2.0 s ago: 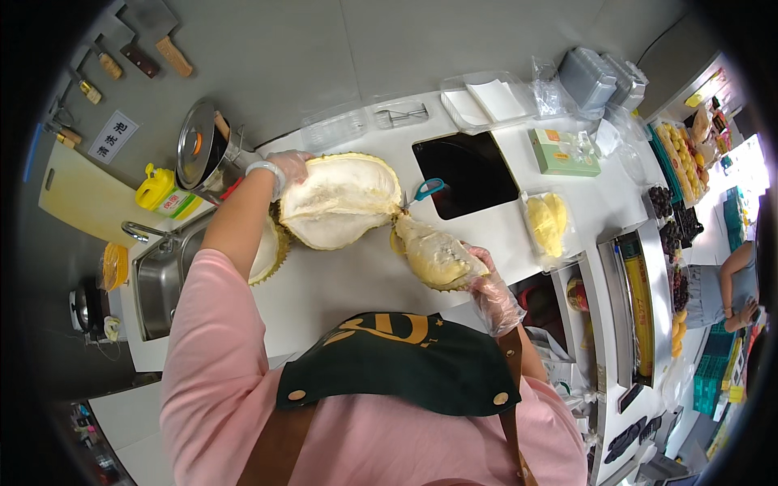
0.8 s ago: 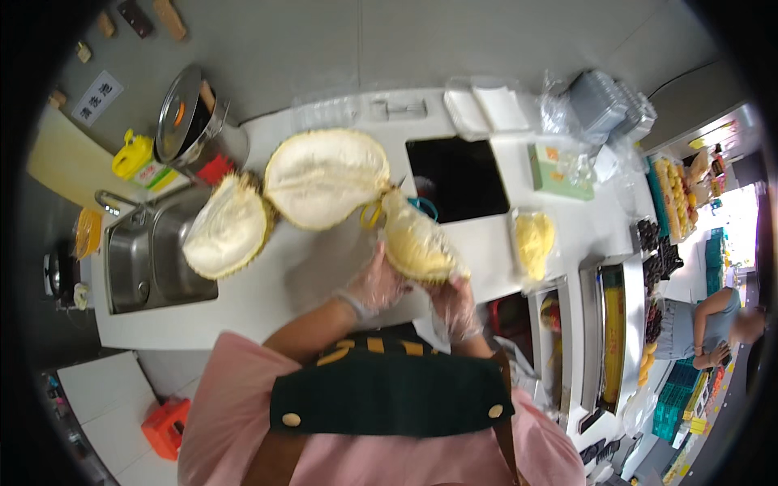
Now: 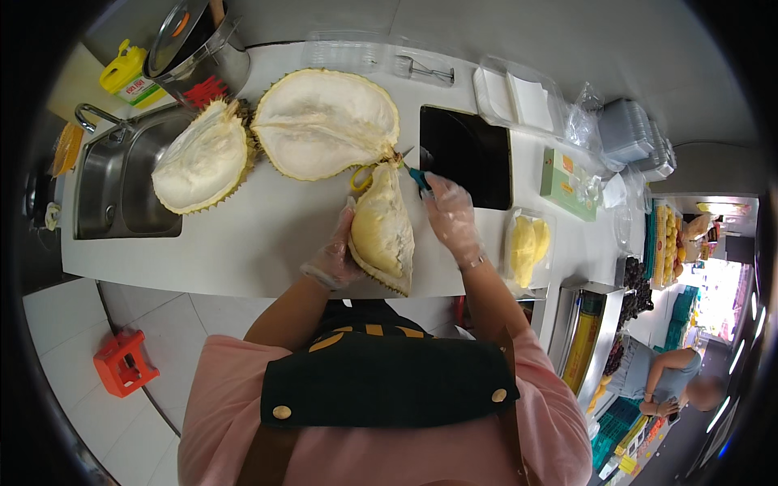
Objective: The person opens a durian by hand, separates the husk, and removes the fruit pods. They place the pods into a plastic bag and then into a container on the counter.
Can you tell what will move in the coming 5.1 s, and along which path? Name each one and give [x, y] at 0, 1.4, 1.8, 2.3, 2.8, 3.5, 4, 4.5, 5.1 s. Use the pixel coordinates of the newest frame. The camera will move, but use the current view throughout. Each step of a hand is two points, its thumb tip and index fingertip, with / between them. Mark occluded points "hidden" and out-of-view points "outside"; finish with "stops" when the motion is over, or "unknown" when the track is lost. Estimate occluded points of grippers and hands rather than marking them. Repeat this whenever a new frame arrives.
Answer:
narrow durian husk wedge: [381, 233] [332, 247] [335, 251] [342, 256] [338, 254] [335, 255] [326, 255] [323, 234] [353, 170]
large yellow durian pod: [383, 228] [332, 246] [333, 250] [340, 254] [340, 252] [338, 253] [327, 254] [325, 232] [372, 185]
yellow and teal scissors: [391, 174] [433, 250] [404, 243] [414, 253] [430, 238] [419, 224] [405, 203] [371, 220] [406, 244]
left hand: [345, 205]/[385, 207] [315, 207]/[333, 208] [317, 213]/[333, 215] [320, 222]/[329, 217] [325, 224]/[337, 218] [321, 226]/[334, 221] [304, 231]/[326, 225] [291, 213]/[311, 209] [353, 176]/[336, 156]
right hand: [424, 199]/[430, 179] [450, 214]/[456, 212] [413, 253]/[417, 233] [424, 266]/[427, 247] [418, 241]/[419, 239] [397, 219]/[406, 242] [389, 214]/[412, 210] [370, 235]/[383, 220] [322, 218]/[384, 157]

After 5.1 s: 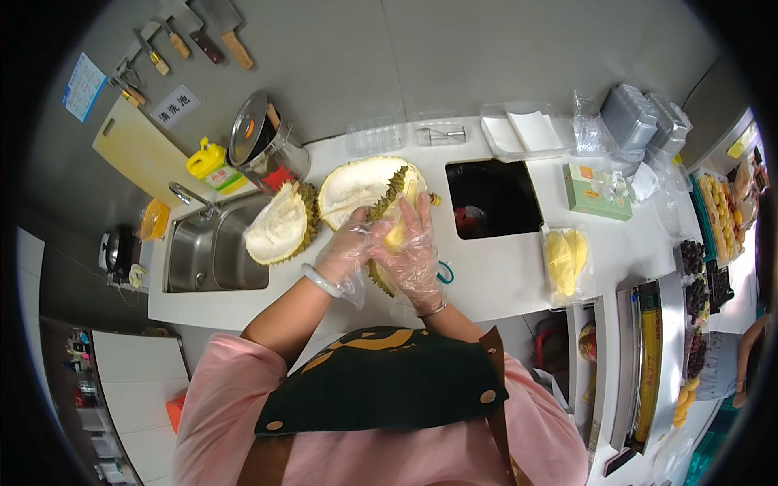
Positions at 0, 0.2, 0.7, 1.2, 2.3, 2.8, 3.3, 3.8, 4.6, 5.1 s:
narrow durian husk wedge: [389, 219] [389, 212] [377, 228] [366, 243] [367, 272] [347, 270] stops
large yellow durian pod: [401, 225] [401, 215] [413, 231] [428, 237] [591, 281] [670, 285] [677, 327] [704, 303] [688, 325] [686, 326]
clear box of durian pods: [565, 261] [565, 261] [565, 261] [565, 261] [565, 261] [565, 261] [589, 249] [596, 243] stops
left hand: [385, 220]/[377, 212] [393, 211]/[378, 201] [371, 197]/[374, 201] [335, 220]/[364, 216] [346, 276]/[344, 254] [521, 216]/[514, 218] [558, 254]/[552, 262] [632, 133]/[622, 129] [661, 135]/[653, 127] [657, 134]/[651, 127]
right hand: [366, 251]/[400, 200] [372, 236]/[406, 196] [438, 230]/[425, 194] [460, 216]/[427, 195] [624, 280]/[606, 248] [691, 290]/[683, 254] [699, 334]/[695, 298] [720, 309]/[713, 278] [702, 334]/[696, 308] [702, 333]/[695, 309]

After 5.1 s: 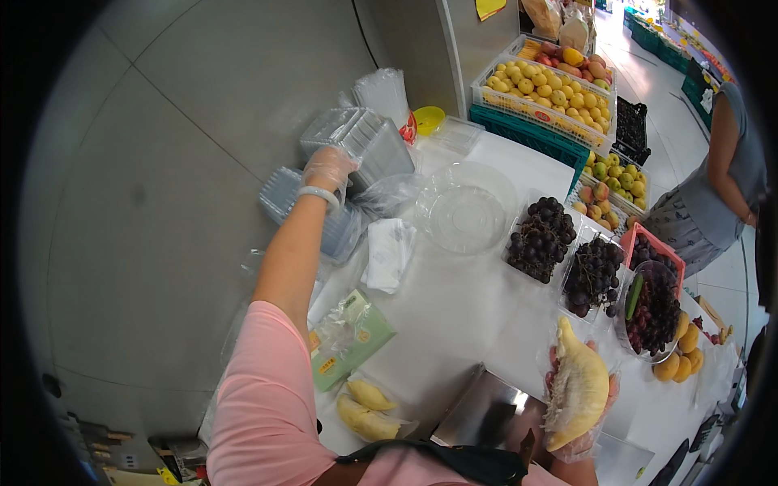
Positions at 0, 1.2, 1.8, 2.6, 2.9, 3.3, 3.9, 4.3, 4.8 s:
large yellow durian pod: [577, 388] [583, 389] [487, 467] [415, 473] [402, 459] [338, 457] outside outside outside
clear plastic clamshell box: [353, 134] [240, 101] [326, 448] [344, 457] stops
white paper sheet: [248, 366] [248, 366] [248, 366] [261, 354] [257, 359] [217, 397] outside [182, 426] [245, 315]
left hand: [357, 165]/[347, 165] [198, 114]/[199, 108] [304, 424]/[299, 421] [268, 356]/[267, 355] [250, 358]/[250, 353] [207, 403]/[208, 404] outside/[230, 482] [216, 451]/[207, 441] [254, 342]/[255, 336]
right hand: [620, 367]/[590, 334] [632, 378]/[599, 333] [528, 470]/[489, 420] [439, 472]/[412, 430] [421, 449]/[392, 416] [341, 443]/[313, 419] outside/[242, 477] outside outside/[388, 466]

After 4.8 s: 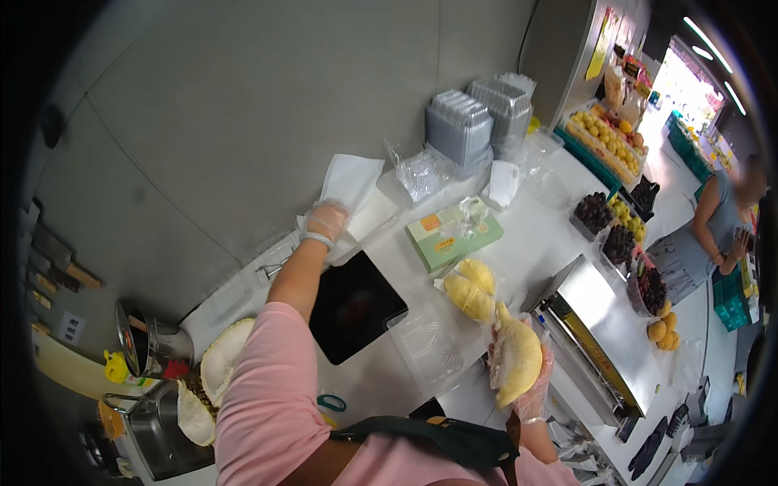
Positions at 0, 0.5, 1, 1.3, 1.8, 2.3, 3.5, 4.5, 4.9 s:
large yellow durian pod: [517, 355] [471, 294] [364, 372] [322, 390] [349, 373] [413, 355] [425, 363] [382, 369] [356, 371]
white paper sheet: [348, 186] [352, 210] [336, 356] [310, 385] [347, 382] [416, 363] [426, 364] [383, 368] [355, 371]
white paper sheet: [355, 176] [340, 206] stops
left hand: [341, 216]/[340, 213] [325, 219]/[329, 222] [287, 355]/[331, 359] [278, 379]/[328, 351] [307, 351]/[351, 334] [388, 320]/[429, 315] [394, 326]/[442, 326] [345, 335]/[392, 334] [316, 345]/[364, 341]
right hand: [548, 340]/[521, 317] [503, 275]/[472, 248] [383, 365]/[361, 322] [318, 404]/[313, 357] [356, 425]/[346, 382] [431, 379]/[425, 337] [505, 334]/[470, 320] [414, 373]/[408, 365] [393, 360]/[391, 358]

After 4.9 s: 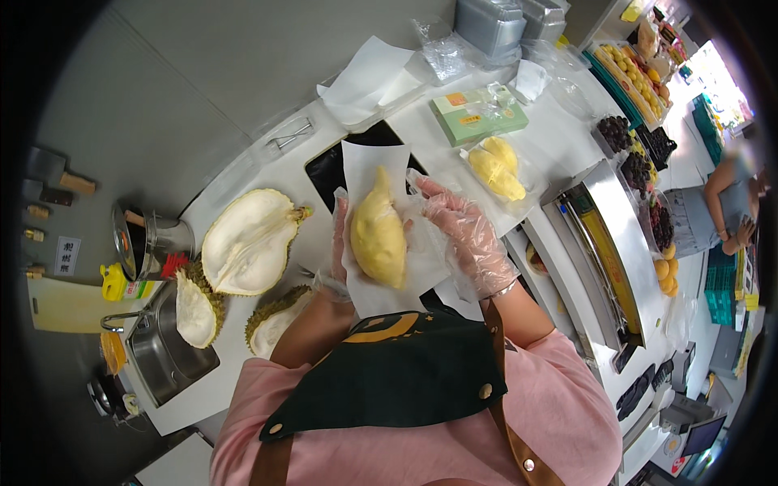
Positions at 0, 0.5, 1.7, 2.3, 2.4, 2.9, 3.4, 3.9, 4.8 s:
large yellow durian pod: [379, 232] [352, 239] [288, 265] [293, 263] [313, 251] [436, 232] [454, 224] [434, 224] [442, 220]
white paper sheet: [381, 228] [353, 236] [289, 265] [296, 264] [319, 251] [443, 222] [449, 218] [437, 223] [441, 214]
left hand: [338, 200]/[390, 199] [334, 227]/[365, 210] [246, 248]/[285, 219] [253, 240]/[289, 217] [274, 229]/[312, 209] [415, 206]/[426, 185] [412, 200]/[405, 190] [410, 206]/[406, 196] [420, 215]/[396, 200]
right hand: [425, 215]/[422, 214] [379, 236]/[377, 227] [361, 171]/[358, 159] [360, 155]/[344, 168] [353, 188]/[347, 190] [451, 217]/[440, 201] [458, 207]/[450, 206] [429, 229]/[442, 207] [460, 206]/[460, 188]

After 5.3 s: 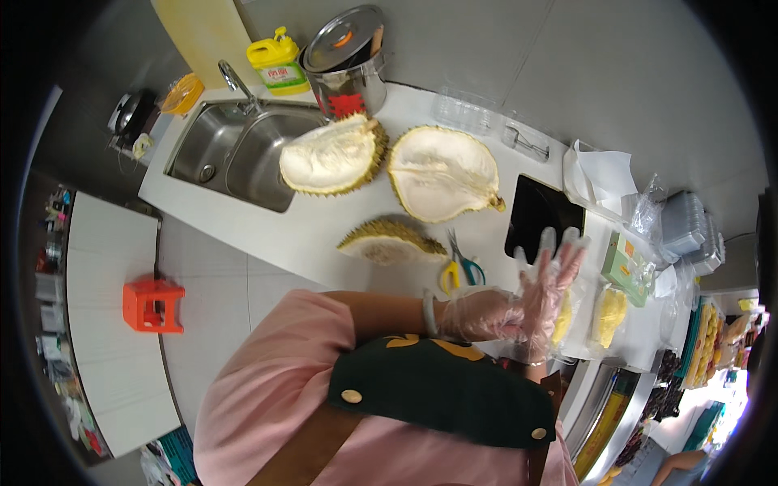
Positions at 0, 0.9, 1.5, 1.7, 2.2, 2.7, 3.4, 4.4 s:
narrow durian husk wedge: [390, 242] [528, 195] [490, 147] [501, 156] stops
thick spiky durian section: [333, 156] [333, 156] [331, 166] [337, 174] [355, 189] [350, 197] [341, 227] [353, 204]
left hand: [521, 338]/[528, 325] [281, 159]/[282, 153] [301, 132]/[299, 123] [314, 137]/[308, 137] [310, 166]/[315, 180] [313, 183]/[325, 188] [305, 208]/[315, 214] [325, 225]/[331, 232]
right hand: [546, 272]/[583, 246] [548, 190]/[555, 189] [499, 154]/[515, 134] [456, 185]/[463, 169] [348, 208]/[358, 210] [341, 223]/[344, 221] [326, 260]/[333, 253] [476, 277]/[484, 270]

